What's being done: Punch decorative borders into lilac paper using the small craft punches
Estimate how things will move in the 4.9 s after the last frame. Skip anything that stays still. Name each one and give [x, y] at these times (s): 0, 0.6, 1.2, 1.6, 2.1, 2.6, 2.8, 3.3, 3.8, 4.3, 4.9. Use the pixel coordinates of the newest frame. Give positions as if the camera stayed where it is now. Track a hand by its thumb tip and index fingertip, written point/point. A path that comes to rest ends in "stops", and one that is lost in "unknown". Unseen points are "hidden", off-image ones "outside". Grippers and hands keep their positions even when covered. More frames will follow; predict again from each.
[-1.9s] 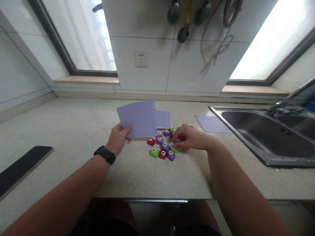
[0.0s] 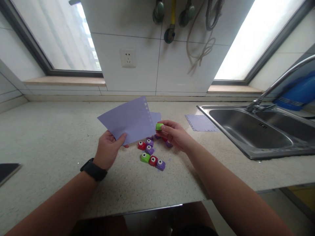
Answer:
green craft punch: [159, 127] [159, 128] [158, 130] [157, 133] [157, 134] [157, 135] [157, 135] [157, 136] stops
right hand: [160, 126]/[159, 124] [160, 128]/[159, 125] [157, 134]/[157, 127] [156, 138]/[154, 131] [155, 139]/[155, 132] [155, 141]/[155, 133] [155, 141]/[155, 133] [156, 143]/[153, 136] stops

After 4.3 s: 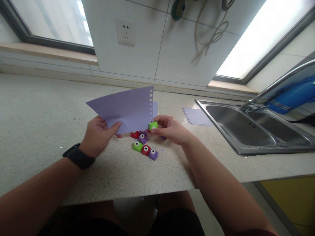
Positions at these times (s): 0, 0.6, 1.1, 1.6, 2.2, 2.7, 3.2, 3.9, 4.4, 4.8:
lilac paper sheet with punched border: [124, 110] [124, 110] [124, 111] [125, 110] [127, 109] [125, 108] [120, 103] [103, 93] [103, 96] [109, 100]
green craft punch: [153, 126] [153, 126] [153, 126] [153, 125] [152, 123] [154, 121] [160, 116] [154, 126] [152, 132] [152, 133]
left hand: [123, 123]/[116, 121] [123, 123]/[116, 120] [123, 124]/[119, 117] [123, 124]/[118, 118] [125, 125]/[119, 118] [124, 121]/[118, 116] [119, 118]/[115, 112] [111, 111]/[108, 103] [113, 113]/[110, 103] [118, 117]/[115, 105]
right hand: [151, 132]/[150, 125] [150, 133]/[150, 126] [150, 132]/[150, 126] [148, 132]/[150, 125] [147, 129]/[148, 126] [151, 125]/[149, 120] [156, 118]/[155, 114] [151, 129]/[151, 127] [150, 130]/[154, 135] [148, 134]/[153, 136]

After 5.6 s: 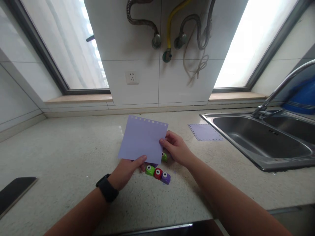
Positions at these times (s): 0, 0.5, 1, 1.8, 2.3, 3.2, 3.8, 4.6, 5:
lilac paper sheet with punched border: [143, 139] [146, 145] [146, 144] [146, 142] [145, 143] [141, 139] [129, 135] [126, 133] [126, 133]
left hand: [146, 156]/[143, 167] [142, 152]/[141, 148] [142, 150]/[141, 147] [140, 148]/[140, 145] [141, 149]/[141, 146] [137, 146]/[137, 143] [128, 142]/[126, 139] [125, 142]/[123, 139] [126, 142]/[123, 138]
right hand: [160, 140]/[160, 140] [161, 139]/[163, 140] [162, 140]/[164, 139] [164, 138]/[164, 137] [164, 138]/[164, 140] [165, 138]/[164, 138] [162, 151]/[162, 151] [145, 153]/[148, 150] [143, 158]/[147, 155]

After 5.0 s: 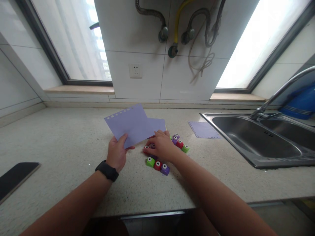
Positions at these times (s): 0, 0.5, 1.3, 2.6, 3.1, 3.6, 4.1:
lilac paper sheet with punched border: [129, 126] [135, 129] [142, 135] [145, 138] stops
red craft punch: [147, 149] [164, 130] [171, 126] [173, 130] stops
left hand: [129, 134]/[126, 131] [133, 135]/[131, 133] [138, 140]/[136, 140] [141, 143]/[139, 145] stops
right hand: [144, 150]/[148, 148] [166, 126]/[165, 127] [168, 131]/[170, 123] [168, 134]/[169, 126] [168, 135]/[168, 127] [168, 134]/[167, 127] [168, 135]/[168, 130]

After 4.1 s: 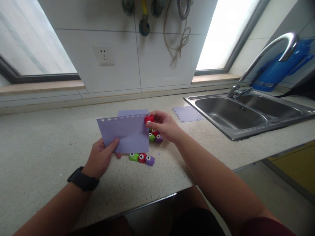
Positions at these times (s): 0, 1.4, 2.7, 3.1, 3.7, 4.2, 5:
red craft punch: [149, 120] [150, 121] [151, 123] [152, 122] [153, 125] [153, 127] [155, 113]
left hand: [120, 139]/[119, 143] [120, 140]/[119, 144] [120, 141]/[119, 146] [120, 143]/[120, 146] [121, 139]/[121, 141] [120, 138]/[121, 142] [117, 136]/[116, 137]
right hand: [145, 125]/[147, 119] [146, 127]/[149, 120] [146, 128]/[151, 121] [147, 128]/[152, 121] [147, 135]/[148, 124] [147, 136]/[149, 126] [154, 111]/[153, 112]

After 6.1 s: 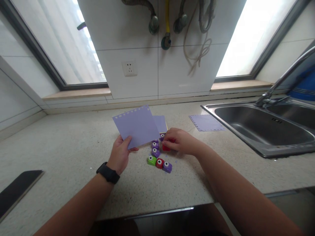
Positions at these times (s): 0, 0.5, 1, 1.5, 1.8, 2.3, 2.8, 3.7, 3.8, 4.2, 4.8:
purple craft punch: [155, 146] [155, 146] [155, 146] [155, 146] [155, 146] [155, 146] [155, 146] [155, 146] [155, 146] [155, 145] [159, 140]
right hand: [163, 143]/[166, 147] [162, 148]/[161, 148] [165, 150]/[167, 147] [165, 145]/[164, 143] [167, 134]/[165, 134] [168, 134]/[165, 130] [166, 133]/[164, 132] [164, 138]/[161, 136] [162, 140]/[160, 139] [157, 148]/[157, 144] [162, 142]/[159, 138]

